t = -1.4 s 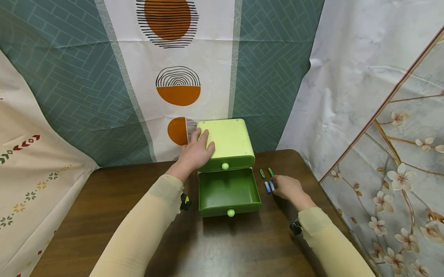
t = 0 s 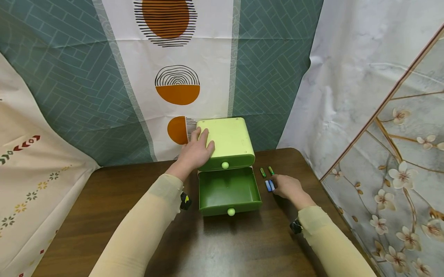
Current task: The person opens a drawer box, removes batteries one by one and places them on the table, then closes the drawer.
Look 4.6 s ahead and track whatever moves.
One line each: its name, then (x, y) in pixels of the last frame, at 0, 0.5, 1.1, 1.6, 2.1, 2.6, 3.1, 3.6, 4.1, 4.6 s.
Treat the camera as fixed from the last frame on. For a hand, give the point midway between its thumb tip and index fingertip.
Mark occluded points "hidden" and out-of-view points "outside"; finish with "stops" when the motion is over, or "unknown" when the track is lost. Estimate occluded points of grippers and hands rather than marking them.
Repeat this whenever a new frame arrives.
right hand: (271, 186) (272, 186) (270, 183) (265, 182) (261, 182) (256, 187) (249, 195) (247, 200) (240, 205) (236, 212)

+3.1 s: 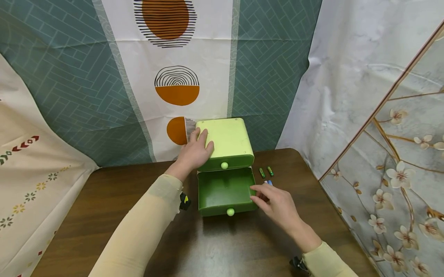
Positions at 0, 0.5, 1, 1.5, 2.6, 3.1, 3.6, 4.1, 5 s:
green drawer with round knob: (228, 192) (228, 192) (228, 192) (228, 192) (227, 193) (228, 193) (227, 191) (226, 188) (226, 181)
right hand: (249, 195) (246, 200) (239, 205) (236, 212) (229, 215) (229, 214) (227, 211) (227, 204) (226, 190)

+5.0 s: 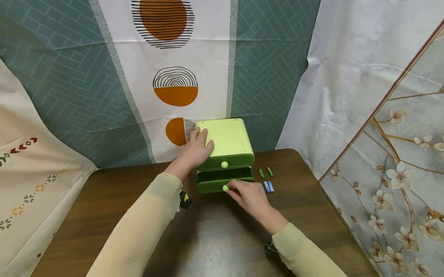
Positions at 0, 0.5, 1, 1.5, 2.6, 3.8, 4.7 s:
right hand: (225, 191) (224, 186) (223, 181) (223, 180) (223, 181) (226, 190) (225, 191)

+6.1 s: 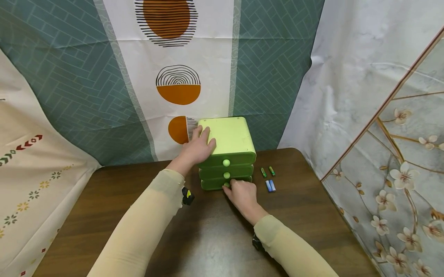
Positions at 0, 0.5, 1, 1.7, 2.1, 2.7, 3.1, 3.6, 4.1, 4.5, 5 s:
green drawer with round knob: (225, 185) (225, 185) (224, 185) (226, 187) (226, 189) (226, 191) (226, 193) (227, 196) (228, 198) (228, 201) (229, 203)
right hand: (227, 190) (226, 190) (227, 190) (227, 197) (228, 201) (228, 206) (228, 209) (230, 215) (231, 221) (232, 226) (234, 231)

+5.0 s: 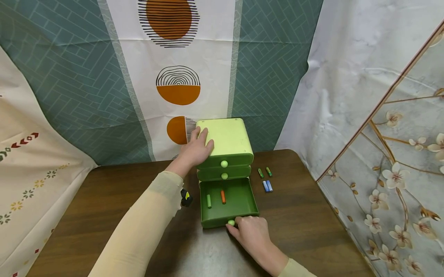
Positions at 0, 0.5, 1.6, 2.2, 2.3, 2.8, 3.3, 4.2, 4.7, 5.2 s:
right hand: (233, 230) (233, 234) (230, 226) (229, 207) (229, 205) (227, 202) (221, 203) stops

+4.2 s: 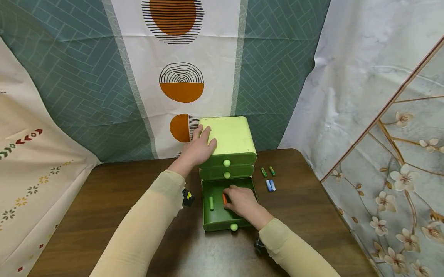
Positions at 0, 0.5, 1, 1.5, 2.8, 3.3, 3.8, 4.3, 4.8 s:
orange battery: (225, 199) (225, 199) (226, 199) (227, 199) (239, 197) (245, 197) (252, 196) (266, 195) (275, 199)
right hand: (221, 201) (222, 203) (223, 205) (223, 201) (235, 200) (241, 200) (249, 199) (262, 197) (272, 202)

